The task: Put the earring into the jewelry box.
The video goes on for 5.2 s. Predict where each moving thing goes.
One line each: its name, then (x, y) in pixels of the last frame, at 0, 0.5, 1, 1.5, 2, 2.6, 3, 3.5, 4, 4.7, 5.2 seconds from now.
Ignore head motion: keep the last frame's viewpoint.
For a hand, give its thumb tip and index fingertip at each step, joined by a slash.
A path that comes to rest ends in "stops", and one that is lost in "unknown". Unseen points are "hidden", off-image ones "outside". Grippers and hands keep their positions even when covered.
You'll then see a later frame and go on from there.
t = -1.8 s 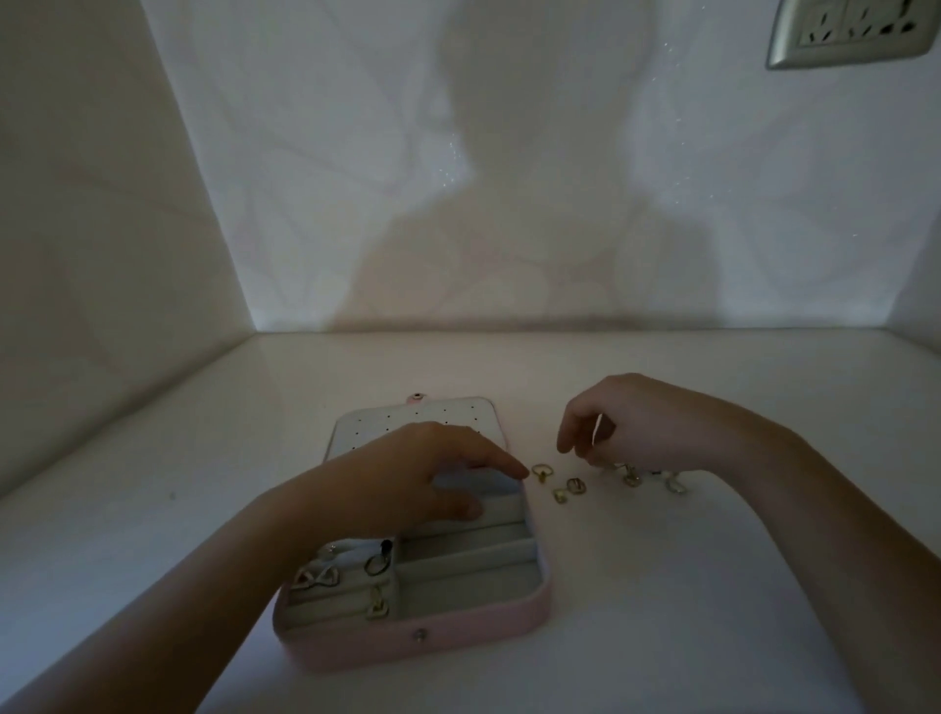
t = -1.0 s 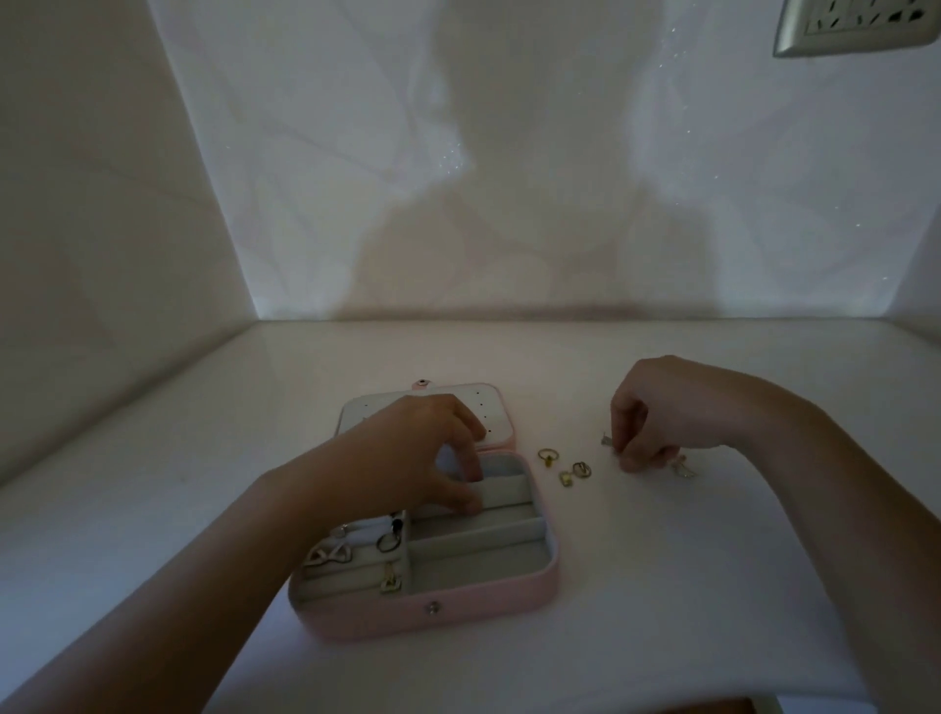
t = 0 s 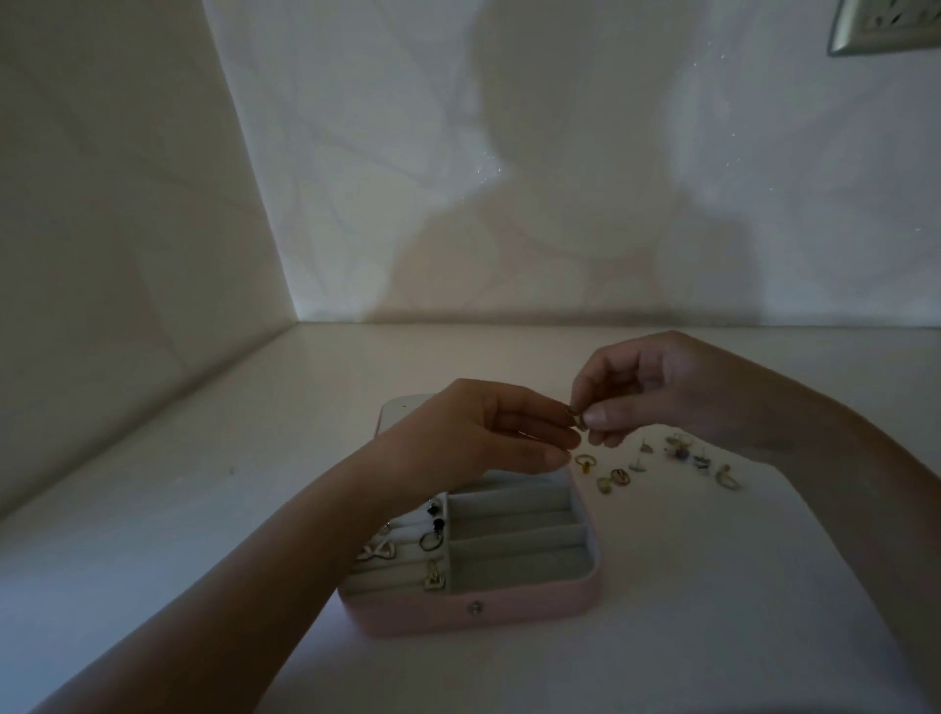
gold square pendant earring: (579, 421) (565, 427) (564, 418) (559, 412) (537, 408) (501, 432) (476, 450) (441, 473) (428, 498) (410, 581) (418, 582)
left hand: (556, 467)/(580, 429) (555, 425)/(561, 424) (554, 409)/(560, 414) (558, 409)/(570, 416) (548, 405)/(556, 408) (533, 403)/(549, 393) (494, 415)/(519, 414) (428, 477)/(449, 460) (408, 488)/(437, 474) (413, 563)/(429, 560) (428, 552)/(437, 548)
right hand: (587, 426)/(574, 417) (576, 445)/(571, 417) (574, 417)/(556, 403) (566, 419)/(540, 393) (550, 418)/(538, 395) (532, 407)/(528, 405) (523, 405)/(518, 385) (520, 427)/(514, 420) (509, 440)/(503, 439) (454, 567)/(418, 559) (458, 562)/(418, 559)

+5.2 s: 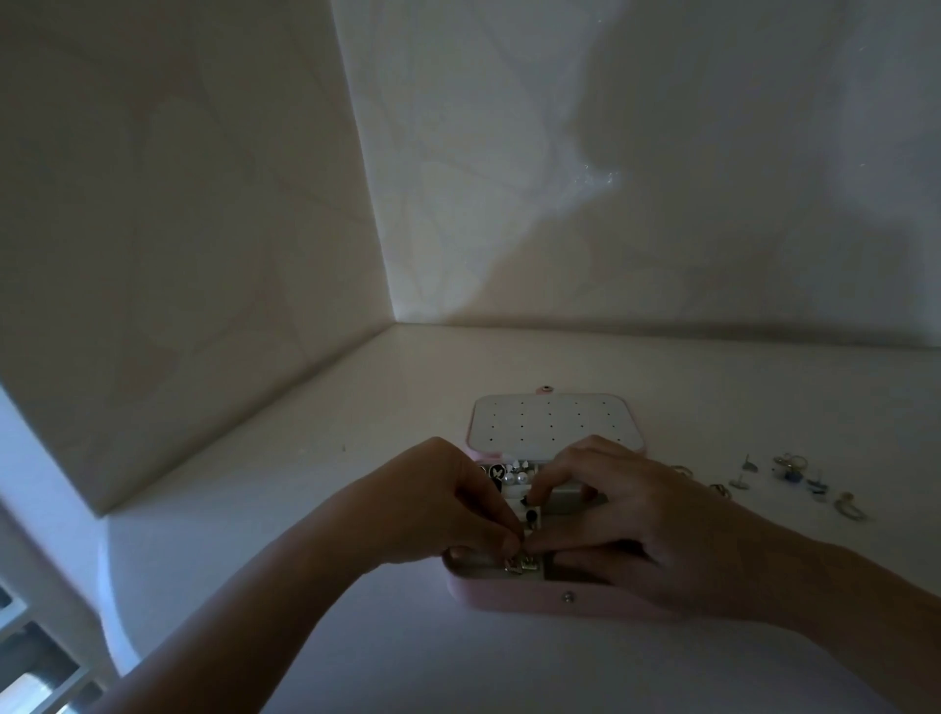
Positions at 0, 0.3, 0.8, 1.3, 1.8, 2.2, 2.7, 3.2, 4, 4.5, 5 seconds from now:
hoop earring with black stud: (721, 488) (721, 488) (721, 488) (721, 488) (721, 488) (716, 485) (680, 408) (631, 410) (616, 395) (614, 387) (626, 407)
left hand: (522, 537)/(531, 534) (525, 537)/(527, 536) (524, 538)/(514, 538) (565, 457)/(568, 460) (610, 462)/(633, 464) (596, 464)/(618, 466) (584, 430)/(606, 429) (624, 427)/(626, 410) (608, 407)/(617, 382) (615, 392)/(612, 395) (629, 432)/(634, 405)
right hand: (552, 548)/(514, 542) (552, 549)/(517, 542) (554, 550)/(519, 540) (636, 445)/(616, 435) (725, 499)/(704, 472) (704, 491)/(704, 487) (673, 417)/(680, 418) (632, 429)/(627, 429) (614, 447)/(616, 418) (630, 409)/(611, 401) (633, 416)/(619, 417)

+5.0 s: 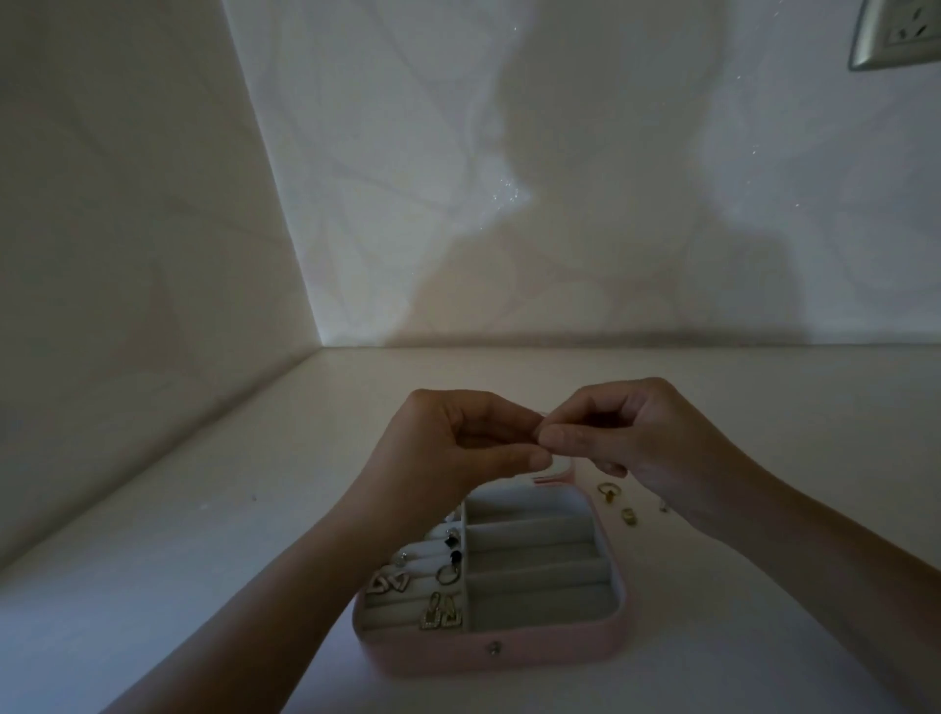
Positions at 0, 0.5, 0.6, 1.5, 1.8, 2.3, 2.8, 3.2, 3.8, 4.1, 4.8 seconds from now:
pink jewelry box: (490, 555) (490, 555) (490, 555) (490, 555) (490, 555) (490, 555) (490, 555) (490, 555) (490, 555) (485, 552) (513, 552)
hoop earring with black stud: (538, 439) (509, 449) (500, 464) (424, 586) (423, 587) (424, 585) (423, 573) (459, 573) stops
gold and white drop earring: (763, 512) (763, 512) (763, 512) (763, 512) (763, 512) (763, 512) (763, 512) (763, 512) (763, 512) (763, 512) (645, 482)
left hand: (548, 461)/(552, 431) (503, 448)/(504, 434) (484, 481)/(485, 478) (428, 558)/(423, 570) (426, 561)/(421, 573) (435, 556)/(425, 563) (434, 554)/(408, 553) (505, 482)/(493, 489) (581, 570)/(584, 532) (603, 561)/(609, 534) (622, 546)/(635, 517)
right hand: (548, 446)/(537, 446) (550, 421)/(544, 453) (545, 428)/(546, 460) (542, 457)/(537, 481) (542, 460)/(535, 482) (546, 453)/(530, 446) (542, 458)/(529, 452) (605, 420)/(585, 427) (640, 446)/(614, 453) (740, 439)/(694, 454) (753, 513)/(743, 494)

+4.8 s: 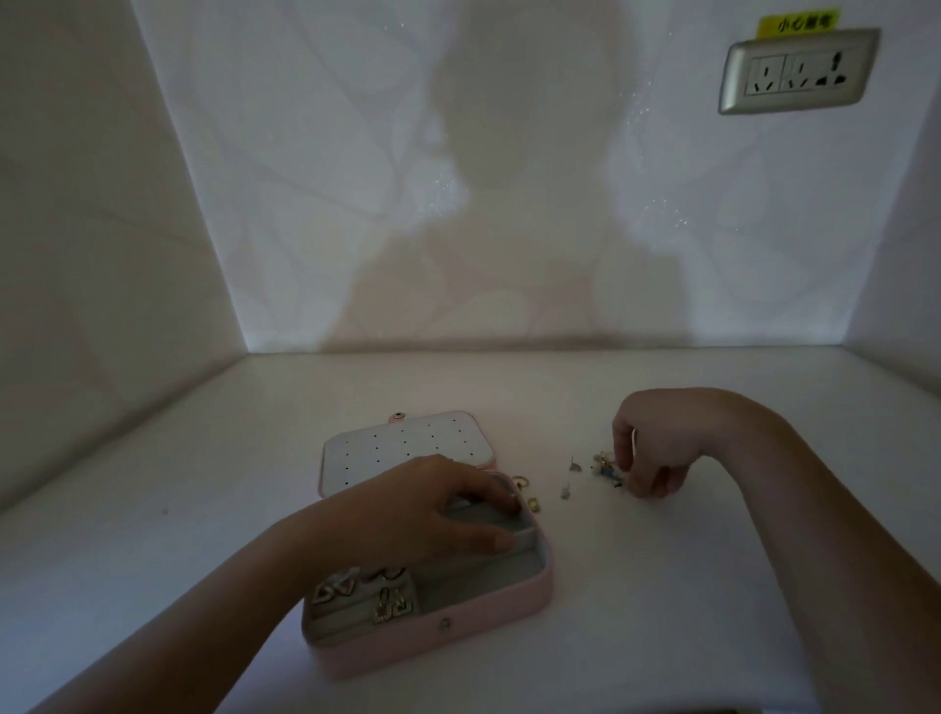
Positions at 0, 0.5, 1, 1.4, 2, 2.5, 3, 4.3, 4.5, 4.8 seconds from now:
gold and white drop earring: (543, 472) (464, 455) (440, 457) (396, 495) (363, 606) stops
left hand: (518, 530)/(534, 504) (454, 466)/(465, 438) (427, 477)/(430, 458) (388, 492)/(410, 482) (353, 605)/(373, 586) (377, 594)/(379, 585) (369, 610)/(371, 584) (381, 514)/(397, 515) (461, 475)/(477, 458) (479, 486)/(493, 478)
right hand: (637, 495)/(629, 479) (461, 479)/(460, 450) (435, 474)/(436, 450) (439, 478)/(440, 475) (450, 466)/(453, 472) (451, 472)/(456, 474) (450, 474)/(455, 477) (506, 405)/(501, 410) (578, 410)/(570, 405) (613, 451)/(603, 441)

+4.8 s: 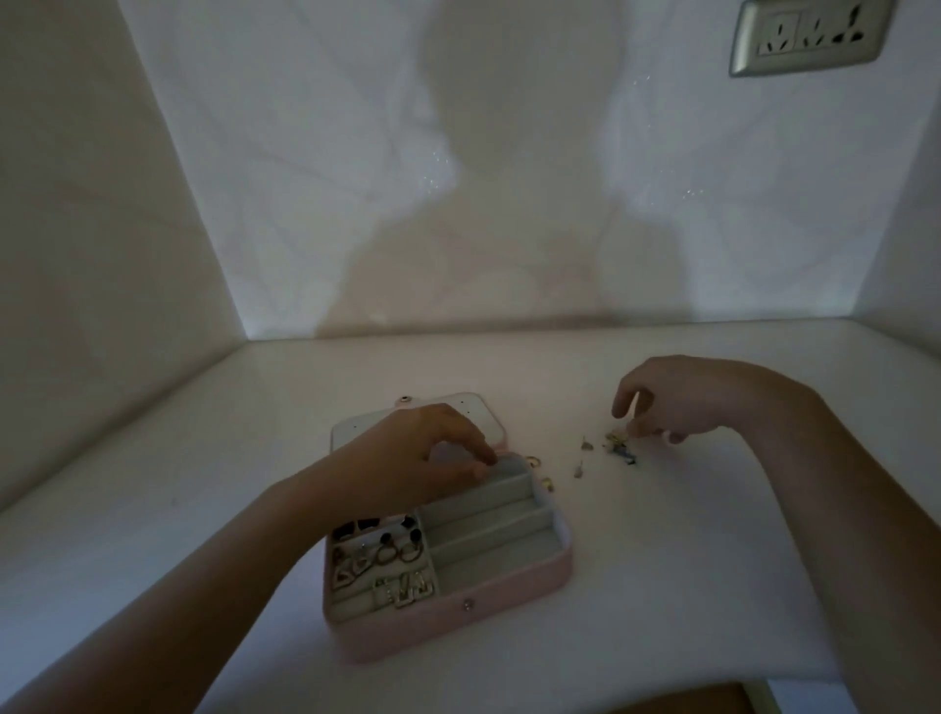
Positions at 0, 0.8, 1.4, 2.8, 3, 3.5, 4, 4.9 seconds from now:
blue flower dangle earring: (617, 448) (588, 442) (584, 441) (548, 387) (529, 387) (447, 421) (377, 423) (342, 440)
left hand: (493, 467)/(506, 459) (477, 486)/(490, 483) (478, 437)/(497, 431) (547, 371)/(555, 384) (527, 363)/(539, 388) (440, 407)/(444, 423) (373, 396)/(391, 393) (347, 387)/(371, 403)
right hand: (625, 429)/(614, 419) (604, 435)/(596, 436) (610, 426)/(601, 430) (571, 387)/(542, 369) (526, 413)/(518, 371) (442, 444)/(438, 408) (380, 413)/(364, 388) (363, 399)/(351, 382)

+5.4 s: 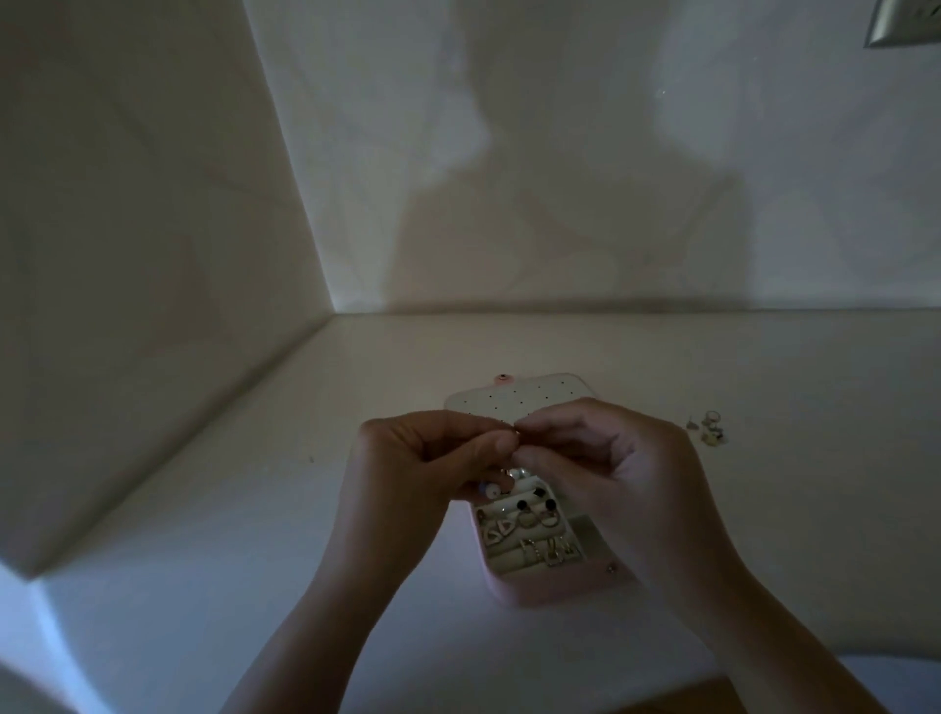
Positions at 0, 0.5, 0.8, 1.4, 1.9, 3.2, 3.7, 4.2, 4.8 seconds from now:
blue flower dangle earring: (493, 484) (499, 554) (513, 566) (520, 574) (509, 568) (520, 570) (521, 566) (513, 566) (513, 569)
left hand: (509, 444)/(522, 434) (503, 522)/(522, 514) (524, 534)/(541, 520) (532, 536)/(546, 533) (518, 530)/(532, 545) (515, 514)/(526, 525) (514, 519)/(526, 528) (518, 517)/(520, 516) (522, 537)/(527, 533)
right hand: (516, 457)/(515, 431) (616, 467)/(603, 456) (612, 471)/(600, 462) (612, 478)/(599, 471) stops

